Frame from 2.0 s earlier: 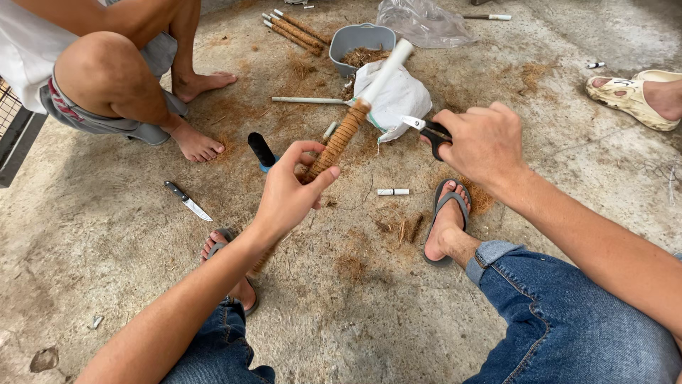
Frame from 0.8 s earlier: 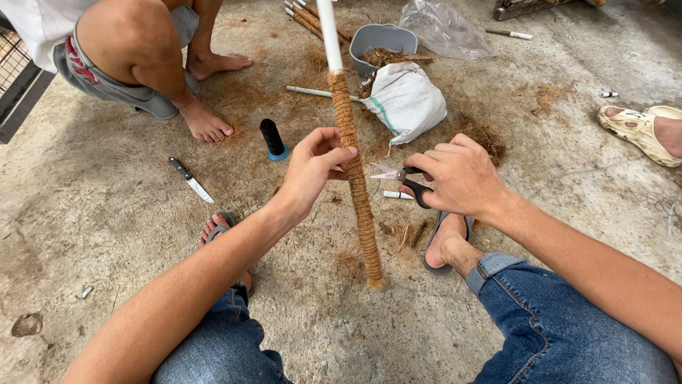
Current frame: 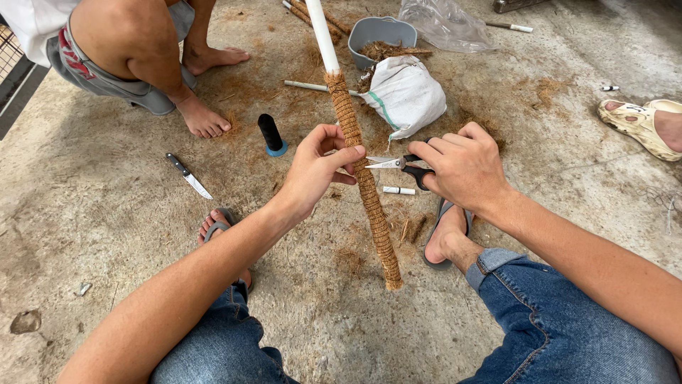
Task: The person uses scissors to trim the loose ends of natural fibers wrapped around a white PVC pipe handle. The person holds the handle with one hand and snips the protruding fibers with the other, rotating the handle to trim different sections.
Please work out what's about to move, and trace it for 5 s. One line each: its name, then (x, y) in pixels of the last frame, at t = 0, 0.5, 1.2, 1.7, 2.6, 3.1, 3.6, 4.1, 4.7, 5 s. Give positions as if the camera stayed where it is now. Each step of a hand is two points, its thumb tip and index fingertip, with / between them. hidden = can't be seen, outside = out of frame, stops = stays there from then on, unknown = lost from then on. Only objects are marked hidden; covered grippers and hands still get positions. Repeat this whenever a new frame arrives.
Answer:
black-handled scissors: (403, 164) (402, 165) (404, 169) (397, 181) (402, 188) (399, 184) (403, 176) (409, 173) (397, 179) (396, 178)
left hand: (360, 149)/(351, 140) (360, 150)/(351, 143) (356, 149)/(348, 145) (358, 151)/(355, 142) (359, 150)/(355, 143) (362, 150)/(352, 141) (362, 152)/(359, 142) (358, 153)/(358, 142) (366, 153)/(359, 161) (365, 154)/(355, 166)
right hand: (424, 171)/(415, 151) (421, 172)/(414, 152) (414, 177)/(414, 161) (421, 183)/(405, 165) (423, 193)/(404, 171) (417, 190)/(413, 177) (419, 185)/(408, 161) (406, 192)/(411, 167) (417, 181)/(413, 158) (415, 176)/(420, 167)

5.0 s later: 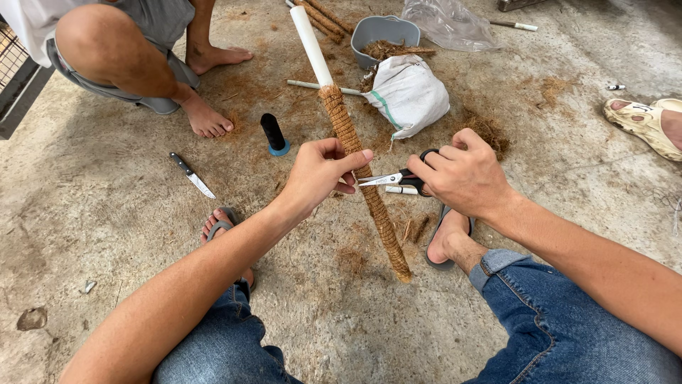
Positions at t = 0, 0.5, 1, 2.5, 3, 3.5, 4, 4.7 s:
left hand: (367, 154)/(358, 166) (368, 149)/(357, 156) (359, 147)/(360, 163) (358, 142)/(349, 159) (353, 139)/(344, 156) (356, 140)/(346, 157) (357, 142)/(344, 154) (362, 142)/(348, 163)
right hand: (419, 176)/(423, 167) (424, 189)/(408, 165) (419, 178)/(416, 168) (430, 180)/(414, 157) (429, 172)/(417, 155) (428, 169)/(416, 153) (430, 171)/(424, 162) (424, 183)/(412, 165)

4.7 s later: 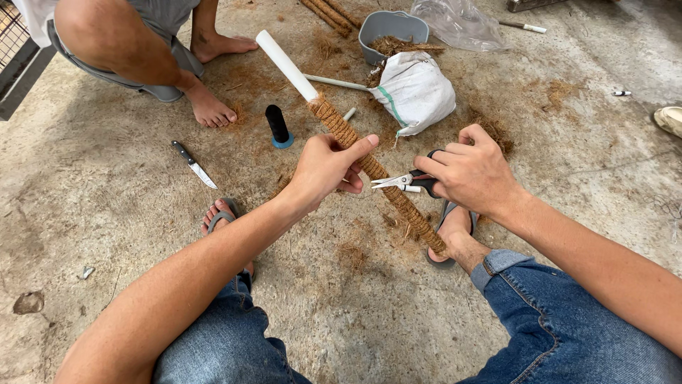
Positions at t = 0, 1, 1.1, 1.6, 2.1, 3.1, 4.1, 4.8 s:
black-handled scissors: (408, 179) (420, 169) (418, 169) (415, 174) (424, 165) (413, 172) (411, 174) (420, 166)
left hand: (372, 138)/(356, 158) (366, 132)/(360, 147) (366, 131)/(361, 148) (368, 134)/(365, 150) (365, 133)/(364, 146) (370, 135)/(360, 147) (374, 137)/(369, 152) (375, 139)/(375, 152)
right hand: (431, 181)/(421, 163) (444, 177)/(428, 154) (440, 178)/(427, 154) (436, 179)/(421, 159) (435, 172)/(431, 162) (434, 177)/(419, 150) (423, 178)/(423, 165) (416, 185)/(427, 164)

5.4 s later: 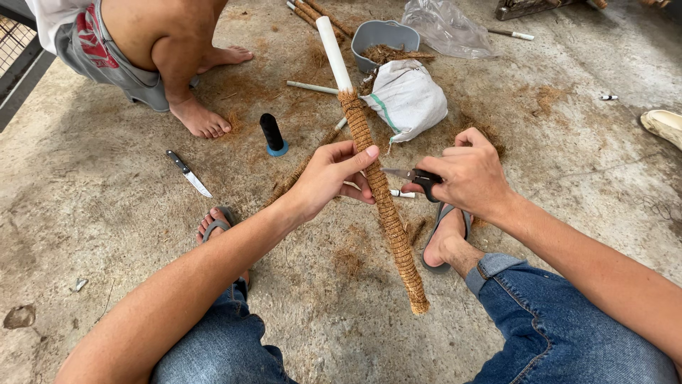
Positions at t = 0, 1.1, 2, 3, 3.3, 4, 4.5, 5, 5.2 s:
fiber-wrapped white PVC pipe: (376, 179) (388, 197) (370, 172) (390, 188) (380, 186) (378, 191) (366, 172) (359, 168) (356, 165)
black-handled scissors: (416, 176) (421, 160) (433, 155) (438, 136) (435, 135) (433, 134) (428, 146) (402, 188) (401, 181)
left hand: (373, 149)/(374, 163) (389, 180)/(394, 191) (370, 162)/(377, 168) (396, 177)/(388, 192) (395, 179)/(375, 188) (398, 187)/(367, 191) (380, 153)/(368, 167) (368, 141)/(359, 159) (367, 139)/(361, 155)
right hand: (405, 191)/(425, 175) (403, 179)/(426, 162) (425, 178)/(439, 156) (416, 161)/(439, 141) (416, 159)/(438, 138) (421, 151)/(439, 136) (412, 167)/(433, 150) (430, 190)/(412, 173) (422, 181)/(416, 172)

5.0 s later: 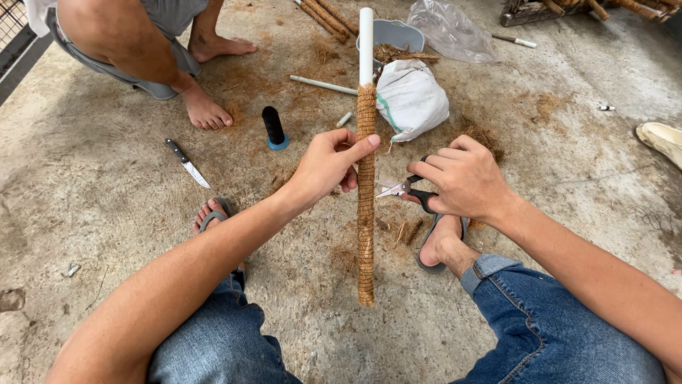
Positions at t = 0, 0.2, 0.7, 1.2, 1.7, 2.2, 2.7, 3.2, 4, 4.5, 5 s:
fiber-wrapped white PVC pipe: (365, 165) (363, 163) (363, 167) (360, 168) (362, 176) (367, 180) (367, 182) (371, 172) stops
left hand: (376, 140)/(366, 157) (376, 138)/(368, 153) (385, 143)/(368, 156) (385, 143)/(361, 162) (381, 136)/(364, 162) (380, 135)/(366, 163) (381, 137)/(368, 163) (373, 138)/(371, 149) (374, 136)/(374, 144) (375, 133)/(371, 149) (378, 133)/(369, 151)
right hand: (433, 191)/(416, 173) (426, 182)/(420, 173) (424, 185)/(418, 172) (424, 187)/(414, 169) (421, 184)/(415, 171) (414, 187)/(410, 169) (418, 181)/(416, 171) (394, 213)/(398, 190) (429, 184)/(416, 165) (418, 184)/(423, 166) (429, 174)/(419, 166)

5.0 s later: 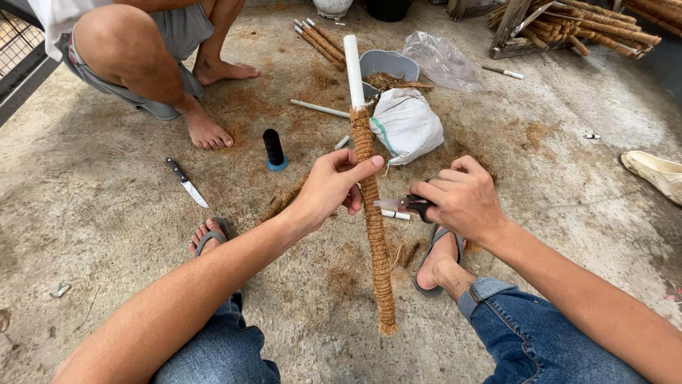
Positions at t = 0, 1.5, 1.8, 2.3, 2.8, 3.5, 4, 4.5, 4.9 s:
fiber-wrapped white PVC pipe: (370, 192) (376, 191) (373, 188) (373, 187) (376, 181) (375, 183) (379, 202) stops
black-handled scissors: (406, 204) (414, 200) (418, 198) (417, 202) (417, 198) (419, 184) (416, 189) (413, 192) (425, 190)
right hand: (426, 198)/(417, 189) (432, 203)/(422, 186) (433, 198)/(427, 188) (437, 201)/(425, 183) (429, 198)/(424, 188) (432, 191)/(428, 174) (426, 191)/(425, 174) (430, 192)/(425, 180) (412, 202)/(429, 188)

